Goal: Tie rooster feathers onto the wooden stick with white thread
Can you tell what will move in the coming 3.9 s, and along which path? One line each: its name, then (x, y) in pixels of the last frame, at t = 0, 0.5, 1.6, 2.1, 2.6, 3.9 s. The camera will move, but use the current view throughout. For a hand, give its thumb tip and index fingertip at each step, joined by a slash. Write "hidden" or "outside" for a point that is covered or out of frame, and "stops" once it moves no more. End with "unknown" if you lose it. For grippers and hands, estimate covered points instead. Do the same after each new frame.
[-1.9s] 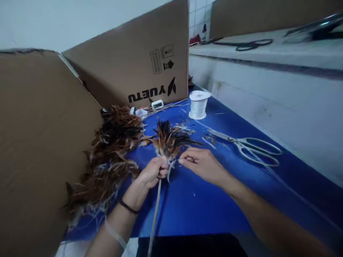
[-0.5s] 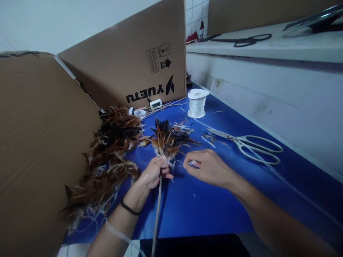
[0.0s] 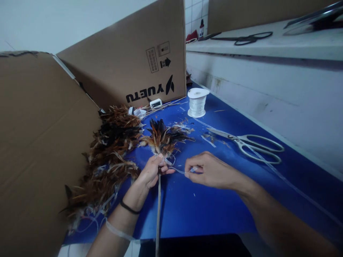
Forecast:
wooden stick with rooster feathers: (162, 145) (161, 144) (177, 150) (175, 155) (173, 160) (176, 150)
white thread strand: (179, 171) (175, 178) (178, 167) (181, 190) (172, 185) (172, 163)
left hand: (165, 153)/(161, 161) (164, 151)/(161, 160) (178, 175)/(177, 176) unknown
right hand: (193, 174)/(189, 179) (188, 178)/(187, 185) (185, 156)/(187, 159) (185, 181)/(187, 182) (177, 168)/(176, 173) (177, 167)/(178, 168)

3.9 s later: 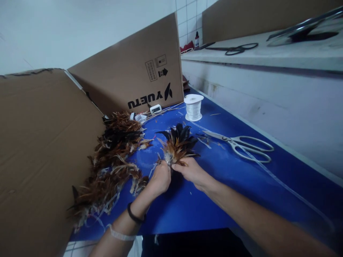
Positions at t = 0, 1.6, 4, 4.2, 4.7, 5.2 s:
wooden stick with rooster feathers: (174, 151) (181, 149) (180, 149) stops
white thread strand: (169, 163) (175, 158) (176, 163) stops
left hand: (168, 168)/(169, 170) (173, 169)/(174, 167) (173, 168)/(173, 170) (173, 167)/(173, 169) (173, 168)/(174, 170) (179, 168)/(174, 171)
right hand: (174, 167)/(175, 168) (174, 160)/(174, 164) (179, 168)/(177, 166) (181, 169)/(184, 167) (181, 169)/(185, 170) (180, 166)/(178, 167)

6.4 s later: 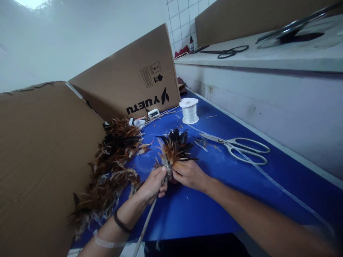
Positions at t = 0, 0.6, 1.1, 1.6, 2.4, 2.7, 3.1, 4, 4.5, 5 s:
wooden stick with rooster feathers: (171, 155) (171, 154) (173, 153) (178, 154) (177, 155) (177, 155) (175, 157) (174, 162) (171, 161) (167, 162)
white thread strand: (168, 172) (168, 170) (169, 167) (171, 165) (170, 167) (168, 165) (168, 169) hidden hidden hidden
right hand: (173, 169)/(175, 175) (173, 168)/(178, 175) (175, 168)/(178, 171) (171, 162)/(176, 168) stops

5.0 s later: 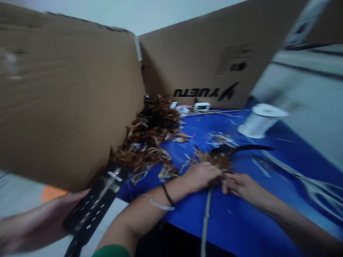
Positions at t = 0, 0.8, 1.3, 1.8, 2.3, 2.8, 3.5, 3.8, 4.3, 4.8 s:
wooden stick with rooster feathers: (213, 162) (223, 163) (225, 164) (223, 165) (224, 165) (224, 165) (225, 165) (224, 165) (223, 167) (221, 165)
left hand: (219, 179)/(221, 180) (219, 174)/(221, 180) (224, 180)/(221, 182) (224, 179)/(224, 184) (223, 181)/(224, 184) (222, 180)/(226, 183) (224, 180)/(221, 182) (221, 178)/(217, 179) (220, 182)/(214, 180) (219, 186)/(220, 189)

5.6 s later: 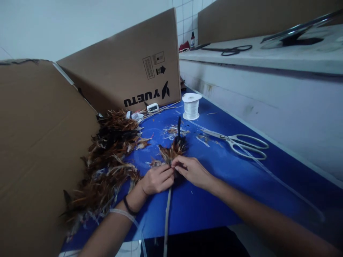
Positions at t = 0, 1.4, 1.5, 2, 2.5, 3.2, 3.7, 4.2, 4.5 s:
white thread strand: (173, 168) (173, 168) (173, 168) (173, 170) (174, 169) (175, 176) stops
left hand: (171, 178)/(174, 179) (174, 181)/(178, 178) (173, 180)/(177, 178) (166, 171)/(170, 170) (166, 170)/(171, 169) (171, 173)/(174, 177) (173, 170)/(172, 172) (174, 173)/(173, 173) (173, 174)/(175, 174)
right hand: (177, 167)/(172, 167) (177, 168)/(174, 170) (178, 168)/(174, 170) (180, 167)/(177, 171) (184, 169)/(180, 173) (183, 168)/(183, 174) (181, 172)/(179, 175) (179, 172)/(179, 176) (177, 174)/(180, 177)

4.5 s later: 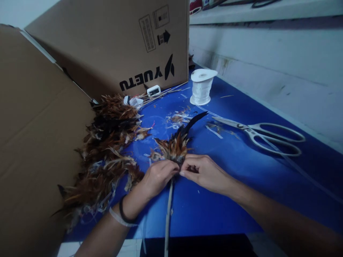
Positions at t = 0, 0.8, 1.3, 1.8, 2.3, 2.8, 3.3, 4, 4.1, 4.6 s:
white thread strand: (179, 171) (178, 165) (177, 168) (176, 171) (175, 163) stops
left hand: (177, 172)/(179, 171) (174, 170)/(178, 169) (174, 170)/(177, 170) (175, 170)/(172, 170) (171, 168)/(175, 171) (171, 165)/(174, 163) (171, 164)/(171, 160) stops
right hand: (182, 171)/(185, 175) (184, 168)/(177, 164) (182, 166)/(180, 171) (182, 171)/(183, 177) (180, 163)/(174, 165) (177, 162)/(172, 162) (177, 162)/(173, 163) (179, 164)/(177, 165) stops

